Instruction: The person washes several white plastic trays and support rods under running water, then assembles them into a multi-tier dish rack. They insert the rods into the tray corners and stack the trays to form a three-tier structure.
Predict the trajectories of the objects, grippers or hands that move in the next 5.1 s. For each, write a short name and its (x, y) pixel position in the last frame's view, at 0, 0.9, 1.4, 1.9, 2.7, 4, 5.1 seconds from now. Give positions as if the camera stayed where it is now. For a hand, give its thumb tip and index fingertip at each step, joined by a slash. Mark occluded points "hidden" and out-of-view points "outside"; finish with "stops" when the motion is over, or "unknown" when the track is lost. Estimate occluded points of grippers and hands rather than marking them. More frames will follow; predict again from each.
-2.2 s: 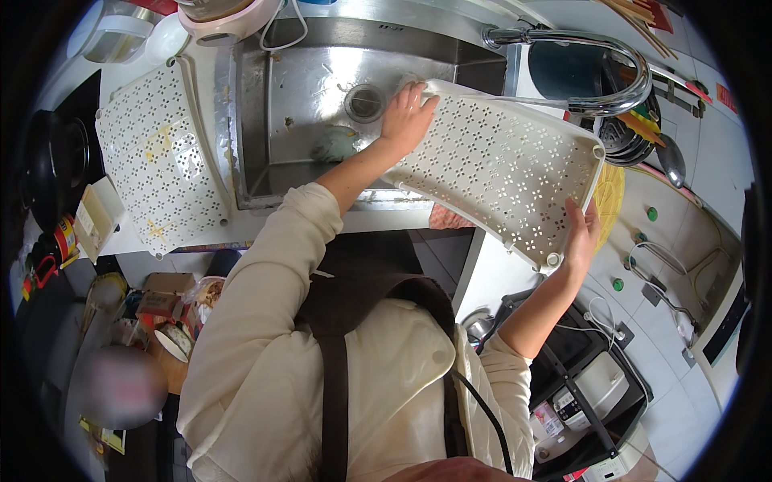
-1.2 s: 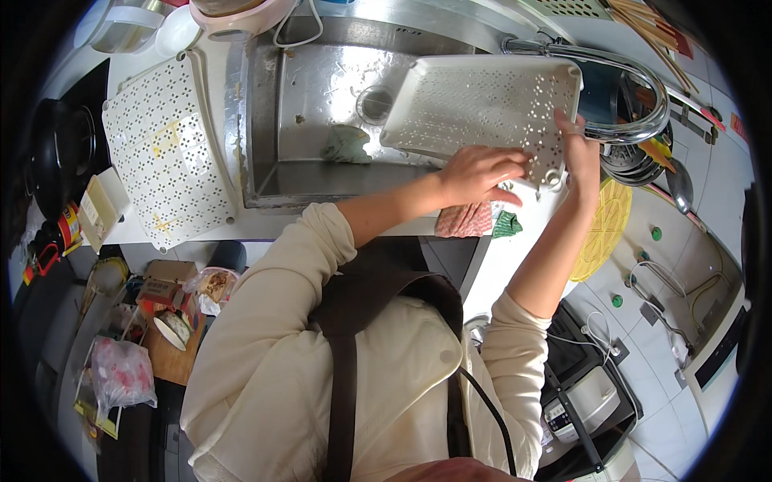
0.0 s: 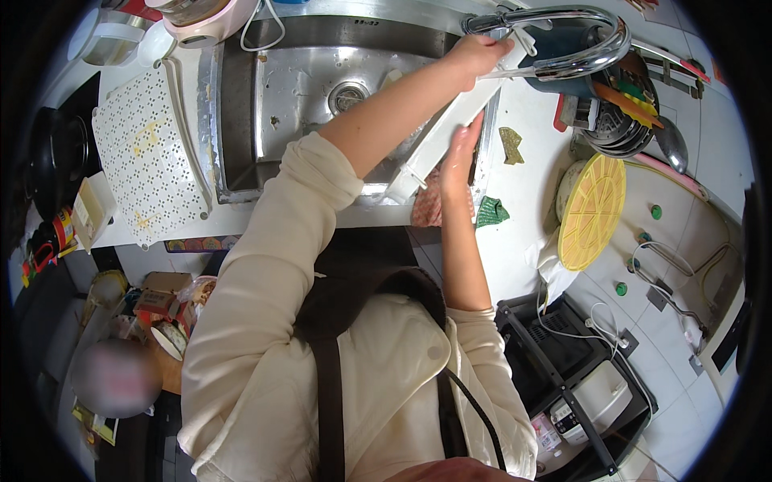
white perforated plastic tray: (456, 120) (435, 84) (446, 76) (445, 70) (451, 89) (487, 107) (456, 88)
left hand: (516, 44)/(509, 52) (429, 2)/(442, 14) (352, 1)/(380, 13) (447, 73)/(393, 44) (436, 46)/(432, 43) (450, 41)/(483, 52) (367, 122)/(346, 108)
right hand: (462, 126)/(480, 111) (522, 110)/(498, 100) (511, 113)/(486, 94) (507, 107)/(488, 89) (501, 119)/(482, 107) (543, 151)/(528, 127) (504, 75)/(486, 70)

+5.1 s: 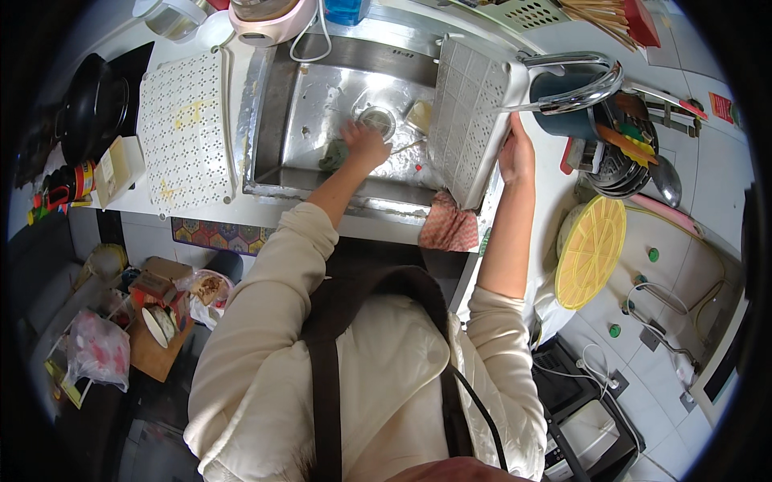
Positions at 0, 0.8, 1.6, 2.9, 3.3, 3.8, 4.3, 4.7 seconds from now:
white perforated plastic tray: (474, 120) (422, 101) (460, 117) (512, 186) (550, 202) stops
white perforated tray with yellow stains: (187, 127) (187, 127) (187, 127) (191, 131) (201, 137) (413, 115) (487, 122) (470, 110)
left hand: (390, 146)/(372, 130) (456, 158)/(436, 116) (406, 149)/(404, 138) (156, 217)/(164, 184) (151, 230)/(165, 193) (296, 111)/(335, 103) (377, 115)/(374, 126) (442, 166)/(433, 116)
right hand: (517, 113)/(502, 109) (472, 98)/(460, 102) (517, 181)/(523, 176) (511, 224)/(514, 225) (521, 224)/(539, 229) (504, 152)/(474, 133) (552, 158)/(532, 132) (493, 115)/(473, 101)

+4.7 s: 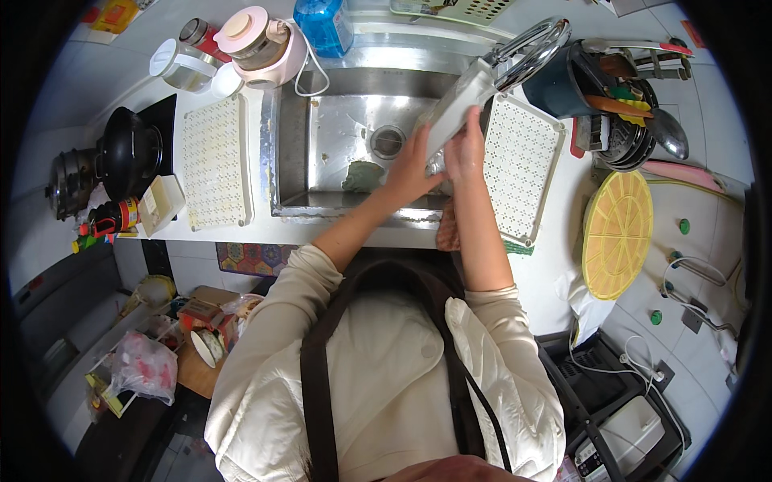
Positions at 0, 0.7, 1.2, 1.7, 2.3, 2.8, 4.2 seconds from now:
white perforated tray with yellow stains: (456, 111) (404, 111) (445, 114) (478, 118) (466, 153) (487, 131) (392, 141)
left hand: (442, 169)/(425, 124) (361, 107)/(361, 95) (393, 110)/(406, 105) (434, 135)/(446, 139) (401, 101)/(425, 105) (445, 86)/(426, 79) (335, 188)/(345, 169)
right hand: (477, 111)/(459, 103) (457, 153)/(471, 148) (494, 173)/(492, 170) (530, 172)/(541, 167) (541, 177)/(533, 181) (534, 187)/(508, 192) (484, 154)/(508, 160)

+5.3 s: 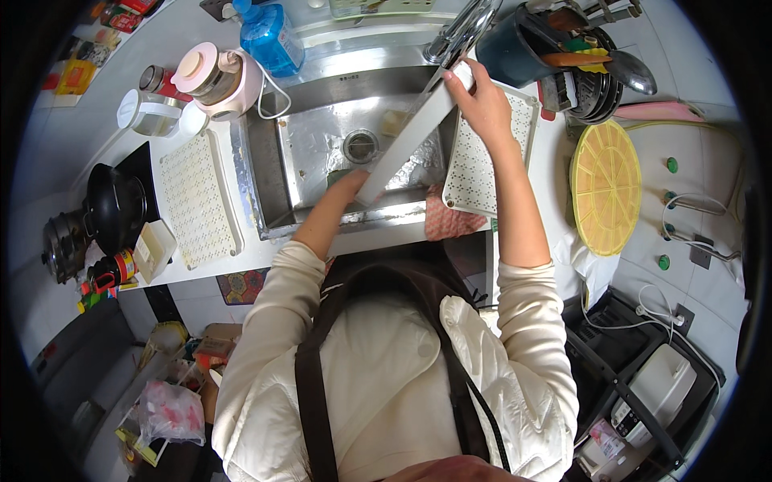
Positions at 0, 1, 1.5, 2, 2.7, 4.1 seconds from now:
white perforated tray with yellow stains: (413, 133) (404, 127) (470, 127) (508, 139) (492, 137) (514, 160)
white perforated plastic tray: (200, 199) (200, 199) (200, 199) (200, 199) (202, 199) (375, 150)
left hand: (378, 172)/(381, 180) (344, 147)/(342, 143) (364, 145)/(356, 142) (273, 196)/(262, 183) (220, 232)/(206, 259) (369, 221)/(367, 209)
right hand: (447, 79)/(470, 63) (493, 112)/(501, 114) (542, 166)/(556, 167) (528, 211)/(533, 208) (500, 180)/(518, 169) (464, 124)/(431, 124)

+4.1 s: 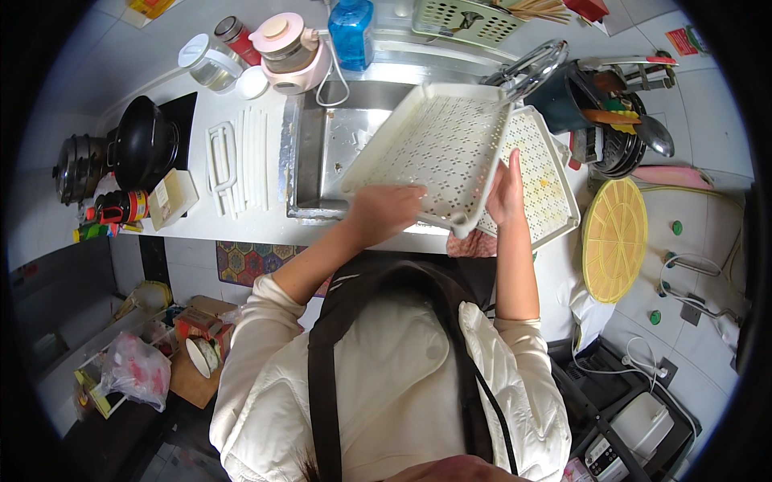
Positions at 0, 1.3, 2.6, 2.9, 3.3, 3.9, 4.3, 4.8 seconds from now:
white perforated plastic tray: (432, 154) (477, 157) (462, 134) (457, 130) (445, 122) (427, 137) (424, 128) (428, 115)
left hand: (409, 217)/(412, 205) (401, 139)/(424, 145) (387, 148)/(397, 129) (383, 149)/(391, 129) (383, 149)/(387, 137) (376, 120)/(365, 120) (371, 115)/(364, 102) (369, 124)/(363, 99)
right hand: (509, 152)/(479, 147) (542, 157)/(524, 154) (516, 162)/(514, 155) (507, 155)/(506, 149) (490, 146)/(486, 135) (450, 172)/(445, 170) (458, 172)/(456, 166) (501, 168)/(492, 161)

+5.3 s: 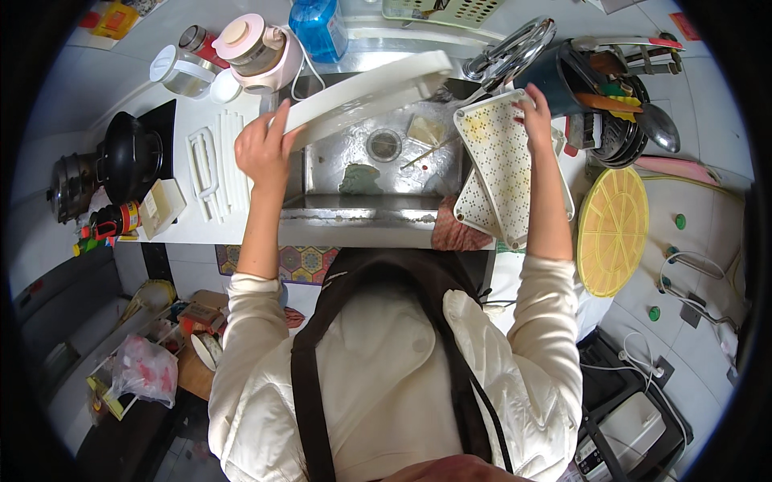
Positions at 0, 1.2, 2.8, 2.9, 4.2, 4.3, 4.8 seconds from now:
white perforated plastic tray: (364, 96) (281, 92) (336, 190) (337, 191) (364, 160) (366, 169) (346, 175)
left hand: (302, 125)/(286, 101) (234, 175)/(242, 164) (271, 212)/(261, 199) (277, 214)/(264, 198) (293, 151)/(300, 145) (290, 148)/(297, 137) (270, 176)/(270, 158)
right hand: (520, 101)/(527, 85) (370, 144)/(388, 101) (356, 215)/(355, 213) (354, 218)/(352, 215) (461, 193)/(466, 197) (463, 190)/(470, 194) (425, 216)/(435, 215)

